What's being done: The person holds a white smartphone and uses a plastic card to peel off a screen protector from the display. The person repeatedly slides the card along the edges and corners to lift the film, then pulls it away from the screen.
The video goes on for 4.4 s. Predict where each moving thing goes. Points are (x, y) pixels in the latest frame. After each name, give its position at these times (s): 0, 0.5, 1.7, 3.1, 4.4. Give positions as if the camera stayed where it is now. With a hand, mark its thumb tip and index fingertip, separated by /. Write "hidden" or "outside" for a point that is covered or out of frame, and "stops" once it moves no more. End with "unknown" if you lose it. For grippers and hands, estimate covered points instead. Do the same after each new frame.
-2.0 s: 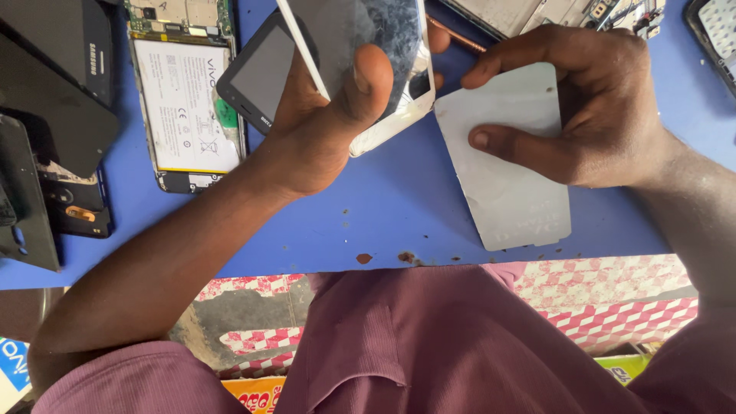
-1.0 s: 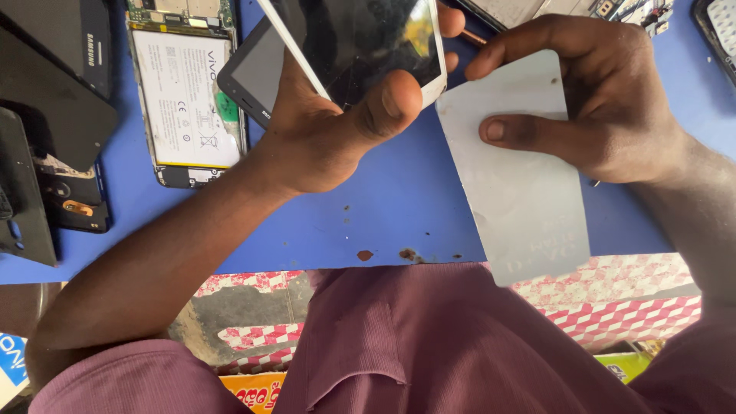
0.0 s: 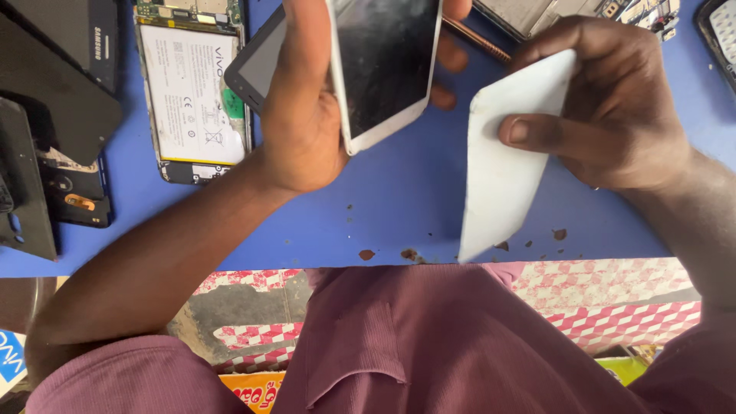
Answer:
white smartphone with cracked screen: (385, 46) (433, 94) (410, 154) (392, 187) (391, 90)
flexible grey plastic card: (509, 155) (594, 113) (561, 124) (551, 159) (547, 109)
left hand: (335, 33)/(435, 30) (406, 46)/outside (463, 72)/(493, 95) (459, 135)/(463, 179) outside/(417, 21)
right hand: (512, 132)/(514, 84) (596, 117)/(581, 100) (543, 87)/(543, 75) (531, 153)/(500, 144) (535, 87)/(529, 61)

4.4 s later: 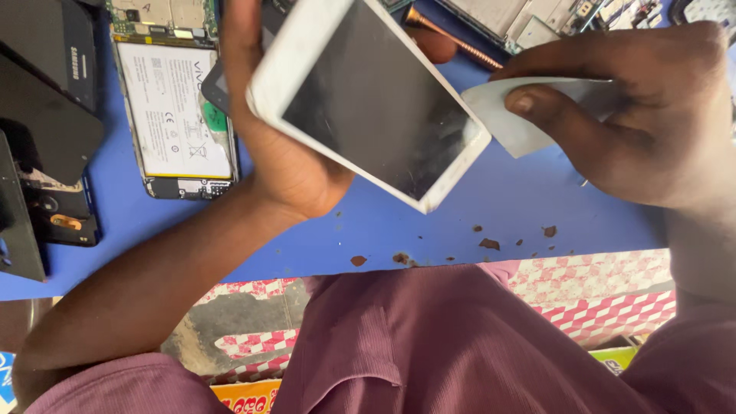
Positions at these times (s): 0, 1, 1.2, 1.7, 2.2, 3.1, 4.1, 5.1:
white smartphone with cracked screen: (370, 101) (350, 100) (354, 102) (357, 109) (380, 117) (378, 113) (366, 106) (342, 100)
flexible grey plastic card: (531, 113) (503, 178) (502, 175) (503, 172) (507, 158) (505, 144) (488, 150) (475, 145)
left hand: outside/(392, 30) (241, 21)/(396, 96) (254, 24)/(402, 97) (288, 9)/(411, 105) (351, 68)/(384, 29) (359, 62)/(399, 64) (330, 37)/(392, 72) (340, 61)/(336, 55)
right hand: (518, 90)/(511, 64) (468, 136)/(481, 121) (472, 132)/(484, 120) (473, 121)/(482, 111) (477, 110)/(490, 105) (467, 146)/(490, 87) (444, 168)/(470, 91) (435, 164)/(465, 80)

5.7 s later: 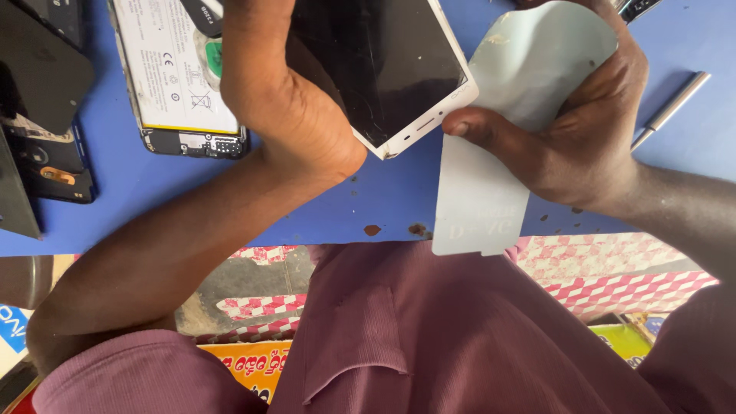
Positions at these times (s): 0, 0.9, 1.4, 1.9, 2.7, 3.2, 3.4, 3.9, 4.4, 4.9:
white smartphone with cracked screen: (366, 46) (455, 86) (502, 206) (445, 156) (438, 143) (440, 126) (451, 116) (440, 105) (446, 103) (438, 113)
flexible grey plastic card: (512, 117) (632, 61) (642, 79) (608, 70) (590, 82) (567, 57) (595, 61) (598, 53) (602, 55) (590, 71)
left hand: (356, 36)/outside outside (463, 105)/(567, 111) (530, 83)/(497, 179) (534, 39)/(502, 134) (527, 12)/(503, 116) (529, 6)/(512, 109) outside/(512, 94) outside/(510, 90) outside/(506, 101)
right hand: (456, 130)/(509, 52) (621, 61)/(610, 24) (612, 119)/(597, 77) (572, 99)/(573, 41) (551, 93)/(565, 59) (551, 75)/(569, 71) (554, 108)/(561, 50) (559, 94)/(572, 59) (558, 85)/(580, 54) (548, 104)/(549, 60)

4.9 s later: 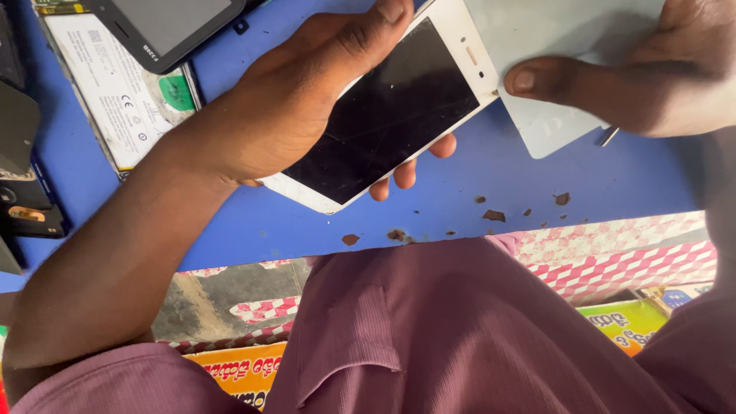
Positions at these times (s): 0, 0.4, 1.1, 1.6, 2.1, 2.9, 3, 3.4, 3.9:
white smartphone with cracked screen: (375, 108) (376, 110) (381, 101) (385, 97) (383, 99) (378, 101) (381, 97) (376, 94) (375, 98)
flexible grey plastic card: (558, 44) (554, 45) (552, 41) (552, 41) (548, 40) (535, 39) (540, 34) stops
left hand: outside/(456, 86) outside/(451, 80) outside/(449, 75) outside/(447, 70) outside/(438, 70) outside/(432, 61) outside/(434, 49) outside/(430, 60) outside/(438, 58)
right hand: (518, 83)/(515, 36) (512, 74)/(518, 29) (509, 78)/(523, 31) (519, 65)/(537, 42) (519, 68)/(530, 44) (503, 79)/(512, 47) (525, 138)/(518, 109) (511, 58)/(524, 59) (483, 79)/(486, 54)

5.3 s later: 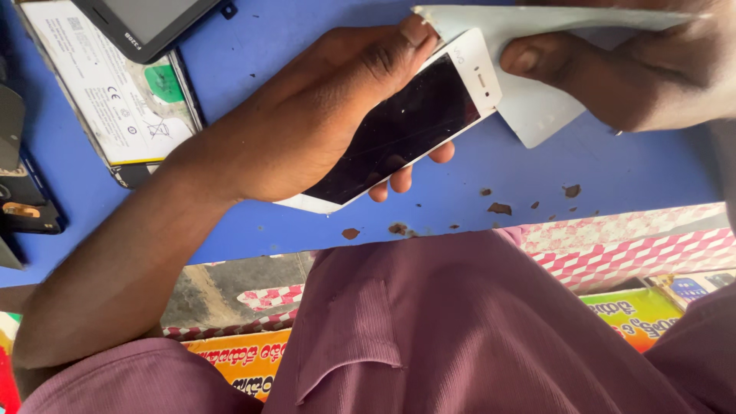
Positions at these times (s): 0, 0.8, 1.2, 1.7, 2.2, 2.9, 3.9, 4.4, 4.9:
white smartphone with cracked screen: (389, 132) (403, 147) (410, 100) outside outside outside outside outside outside
flexible grey plastic card: (541, 52) (563, 78) (653, 29) (669, 115) (576, 157) (561, 162) (628, 116) outside (553, 3)
left hand: (429, 8)/(459, 100) (423, 77)/(457, 133) (233, 23)/(418, 65) (106, 125)/outside (290, 12)/outside (305, 20)/outside (207, 38)/outside unknown
right hand: (520, 50)/(504, 33) (524, 80)/(509, 67) (572, 43)/(553, 46) outside/(587, 9) (511, 98)/outside (527, 20)/outside (543, 34)/outside outside (503, 19)/(497, 8)

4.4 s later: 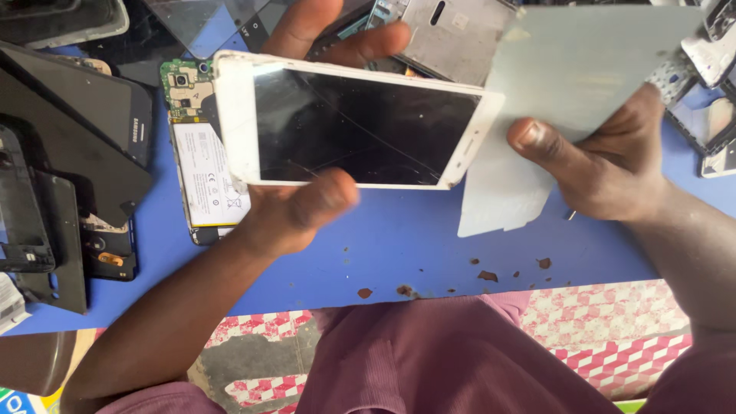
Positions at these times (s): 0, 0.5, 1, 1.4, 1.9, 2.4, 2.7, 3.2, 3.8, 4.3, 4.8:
white smartphone with cracked screen: (359, 124) (334, 131) (336, 130) (323, 125) (298, 129) (308, 131) (307, 132) (313, 139) (321, 144) (326, 147) (332, 148)
flexible grey plastic card: (550, 109) (502, 137) (498, 140) (472, 172) (447, 193) (453, 203) (447, 202) (455, 201) (461, 206) (470, 204) (474, 204)
left hand: (356, 193)/(330, 32) (314, 119)/(318, 72) (305, 103)/(334, 104) (265, 78)/(320, 93) (238, 77)/(323, 98) (256, 69)/(332, 104) (264, 78)/(337, 106) (279, 84)/(346, 106) (299, 96)/(355, 107) (311, 89)/(363, 111) (327, 96)/(372, 111)
right hand: (529, 134)/(523, 131) (474, 144)/(470, 139) (470, 147)/(461, 140) (508, 180)/(477, 138) (463, 157)/(462, 161) (470, 164)/(468, 163) (460, 163)/(467, 165) (461, 162)/(466, 163) (457, 164)/(459, 161) (456, 163)/(462, 161) (456, 163)/(465, 168)

